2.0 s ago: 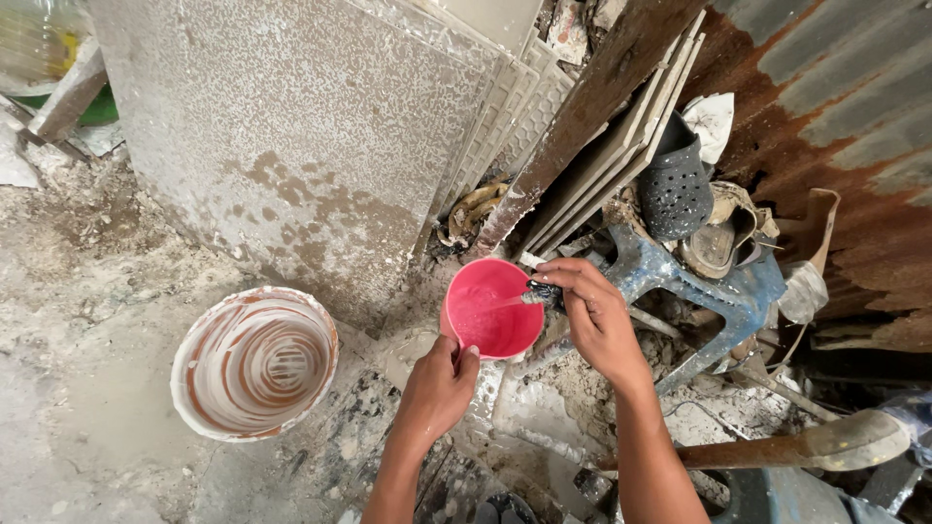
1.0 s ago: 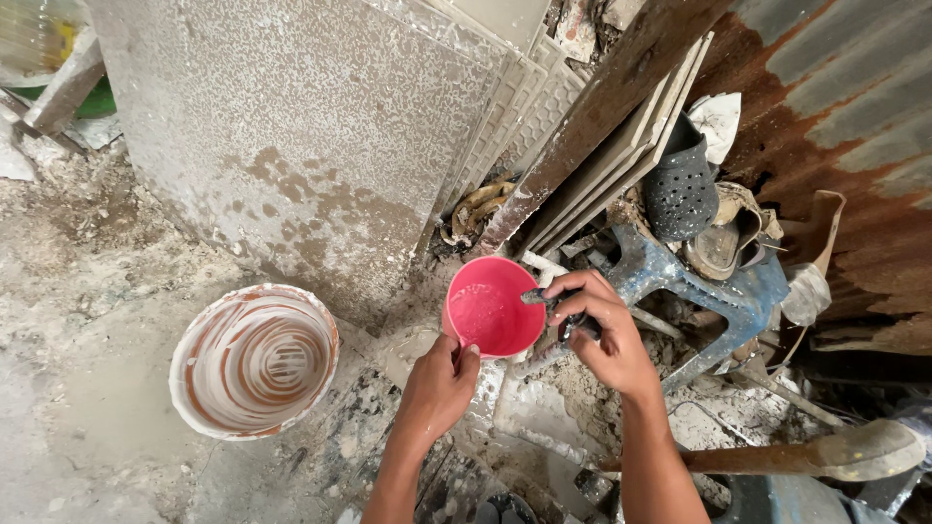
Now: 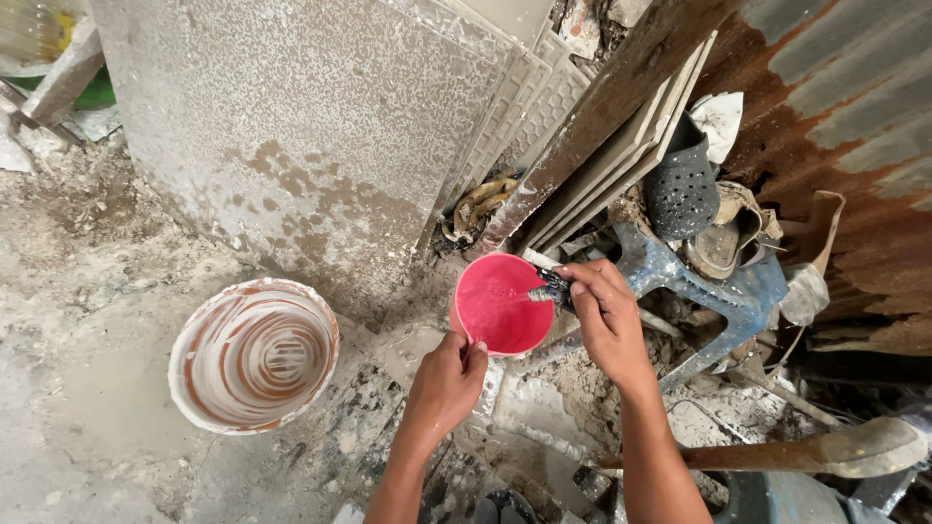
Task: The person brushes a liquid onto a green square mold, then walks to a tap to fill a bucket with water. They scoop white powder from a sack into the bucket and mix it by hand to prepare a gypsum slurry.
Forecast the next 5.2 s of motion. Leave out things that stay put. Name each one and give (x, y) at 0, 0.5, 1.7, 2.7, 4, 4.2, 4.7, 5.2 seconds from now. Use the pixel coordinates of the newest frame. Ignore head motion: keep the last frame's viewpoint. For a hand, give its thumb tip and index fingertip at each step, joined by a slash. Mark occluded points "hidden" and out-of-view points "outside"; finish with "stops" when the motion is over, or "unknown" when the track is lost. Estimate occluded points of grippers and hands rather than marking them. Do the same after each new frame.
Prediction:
pink plastic water dipper: (504, 304) (504, 306) (419, 292) (91, 374) outside stops
plaster-streaked orange bucket: (253, 357) (253, 357) (253, 357) (253, 357) (253, 357) (253, 357) (246, 360) outside
black tap handle: (559, 288) (558, 287) (577, 307) (577, 307) (577, 307) hidden hidden hidden
left hand: (480, 347)/(472, 367) (481, 348)/(473, 368) (403, 345)/(395, 356) (174, 417)/(158, 431) (367, 131)/(400, 88) (212, 317)/(163, 316) (178, 377)/(172, 398) outside
right hand: (578, 286)/(563, 271) (579, 286)/(560, 274) (608, 302)/(586, 313) (375, 383)/(367, 369) (451, 384)/(432, 369) (369, 341)/(366, 327) (299, 313)/(319, 321) (188, 336)/(230, 316)

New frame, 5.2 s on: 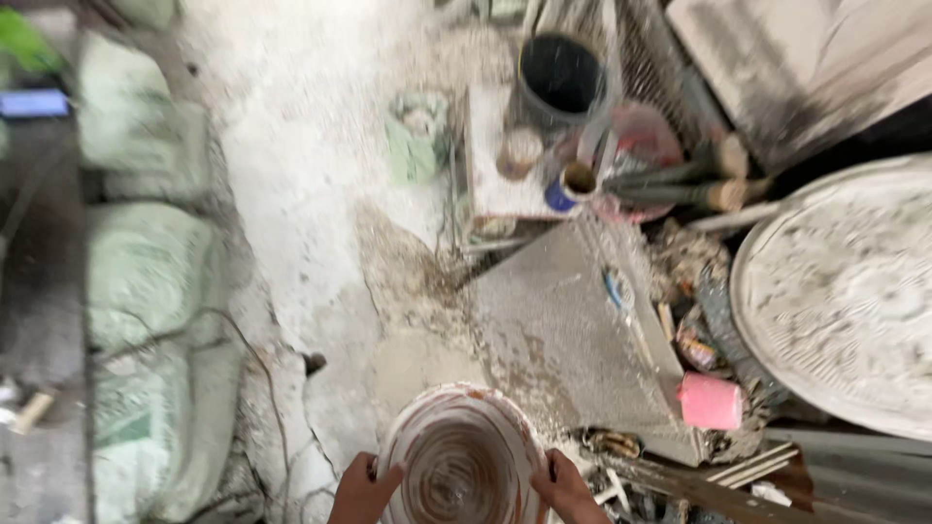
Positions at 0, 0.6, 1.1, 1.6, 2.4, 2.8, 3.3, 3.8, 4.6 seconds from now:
plaster-streaked orange bucket: (460, 458) (358, 237) outside outside outside outside outside outside outside
left hand: (398, 461)/(381, 468) (295, 244)/(294, 256) outside/(255, 15) outside outside outside outside outside outside
right hand: (531, 469)/(535, 464) (436, 241)/(438, 240) (385, 18)/(391, 18) outside outside outside outside outside outside

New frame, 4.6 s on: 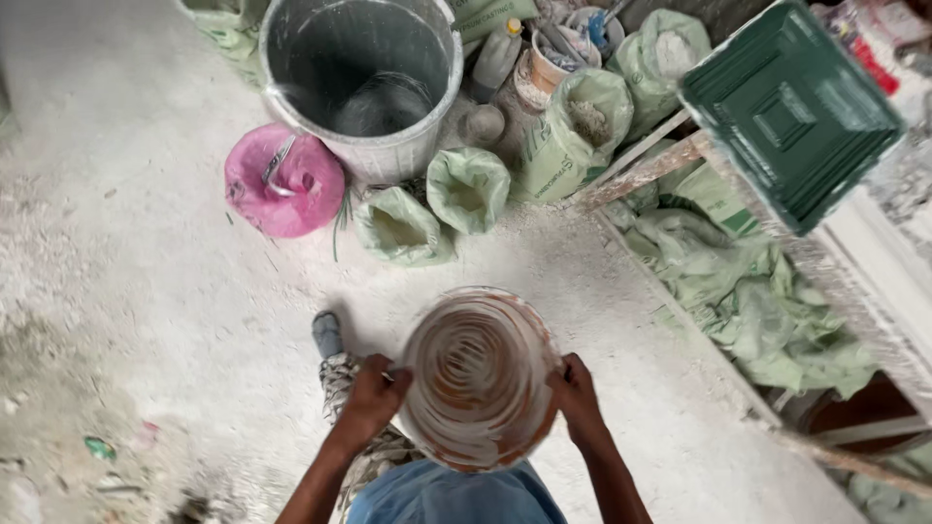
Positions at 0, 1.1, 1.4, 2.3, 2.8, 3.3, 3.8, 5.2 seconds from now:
plaster-streaked orange bucket: (478, 378) (478, 320) (503, 323) (488, 309) stops
open green sack of gypsum powder: (400, 227) (400, 227) (400, 227) (425, 272) (423, 279) (427, 281) (434, 281) (423, 287)
left hand: (407, 370)/(394, 371) (463, 302)/(451, 300) (466, 314)/(465, 297) (394, 269)/(385, 257) (413, 247)/(408, 248) (420, 259)/(417, 259) (433, 244)/(431, 246) (411, 273)/(407, 239)
right hand: (547, 373)/(552, 373) (508, 325)/(510, 329) (529, 308)/(531, 316) (474, 271)/(491, 259) (416, 294)/(420, 288) (435, 261)/(442, 259) (401, 285)/(405, 284) (497, 314)/(501, 305)

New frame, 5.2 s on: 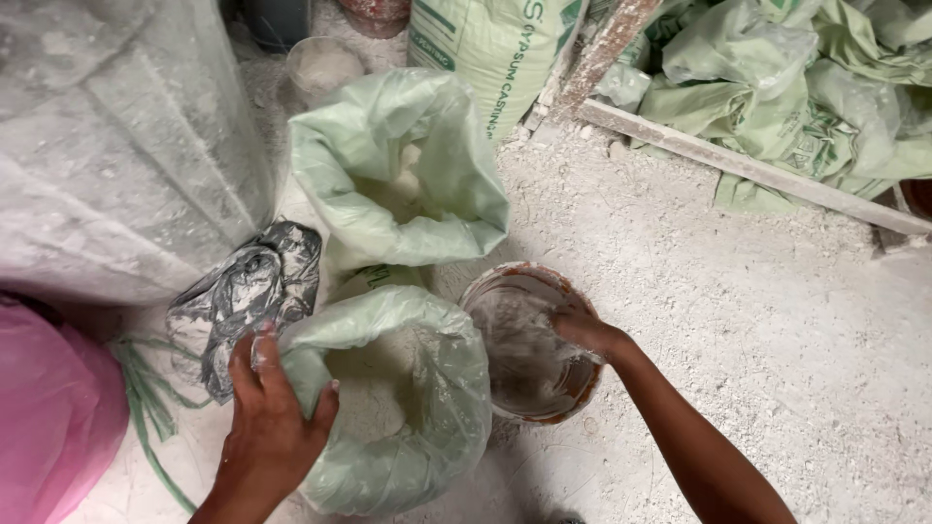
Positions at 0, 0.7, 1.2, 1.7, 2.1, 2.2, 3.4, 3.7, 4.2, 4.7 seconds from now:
left hand: (335, 389)/(272, 325) (316, 403)/(305, 347) (330, 403)/(337, 361) (325, 388)/(329, 350) (315, 379)/(313, 342) (315, 376)/(311, 342) (354, 450)/(368, 393) (342, 400)/(346, 351) (335, 392)/(334, 342) (331, 382)/(323, 335)
right hand: (541, 338)/(530, 319) (362, 315)/(358, 304) (350, 363)/(348, 352) (331, 441)/(320, 439) (425, 366)/(414, 359) (473, 349)/(461, 342) (355, 375)/(348, 362) (330, 424)/(316, 413) (352, 425)/(330, 409) (500, 339)/(483, 316)

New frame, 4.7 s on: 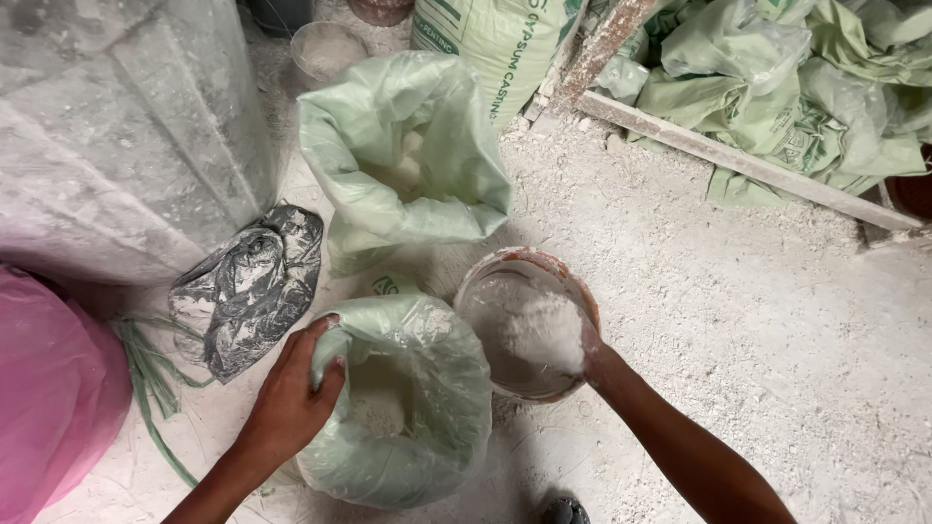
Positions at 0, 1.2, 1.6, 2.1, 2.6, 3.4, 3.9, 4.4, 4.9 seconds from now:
open green sack of gypsum powder: (393, 399) (360, 382) (368, 365) (370, 375) (372, 386) (372, 388) (370, 394) (344, 385) (379, 361)
left hand: (339, 363)/(330, 319) (296, 396)/(285, 325) (324, 377)/(318, 320) (334, 366)/(332, 318) (314, 372)/(305, 321) (305, 357)/(293, 316) (310, 366)/(299, 319) (273, 392)/(261, 334) (323, 375)/(312, 324)
right hand: (503, 324)/(486, 302) (386, 276)/(385, 258) (364, 297)/(368, 280) (350, 359)/(341, 342) (326, 413)/(310, 408) (503, 322)/(496, 311) (485, 318)/(478, 300) (365, 270)/(361, 261) (348, 289)/(345, 286)

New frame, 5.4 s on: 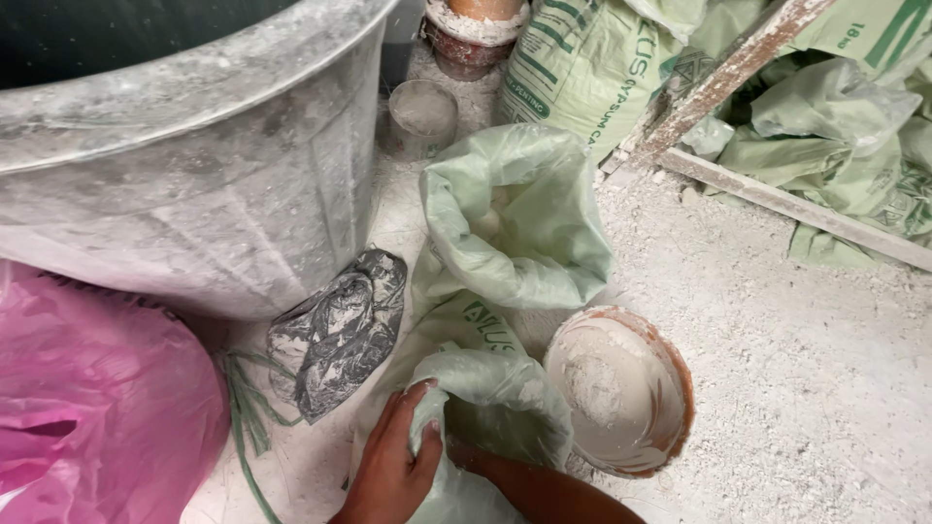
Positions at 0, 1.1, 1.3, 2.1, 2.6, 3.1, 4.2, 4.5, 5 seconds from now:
open green sack of gypsum powder: (478, 429) (432, 422) (429, 424) (452, 432) (475, 424) (467, 449) (358, 408) (298, 401) (310, 412)
left hand: (433, 427)/(427, 382) (358, 383)/(341, 344) (360, 391)/(347, 347) (412, 449)/(402, 376) (437, 443)/(434, 385) (428, 436)/(425, 391) (271, 380)/(259, 350) (223, 346)/(206, 327) outside/(501, 490)
right hand: (400, 422)/(386, 426) (576, 384)/(568, 385) (598, 365)/(592, 367) (430, 328)/(419, 326) (421, 325)/(410, 323) (422, 407)/(407, 409) (619, 349)/(596, 362) (613, 361)/(616, 363) (601, 381)/(603, 371)

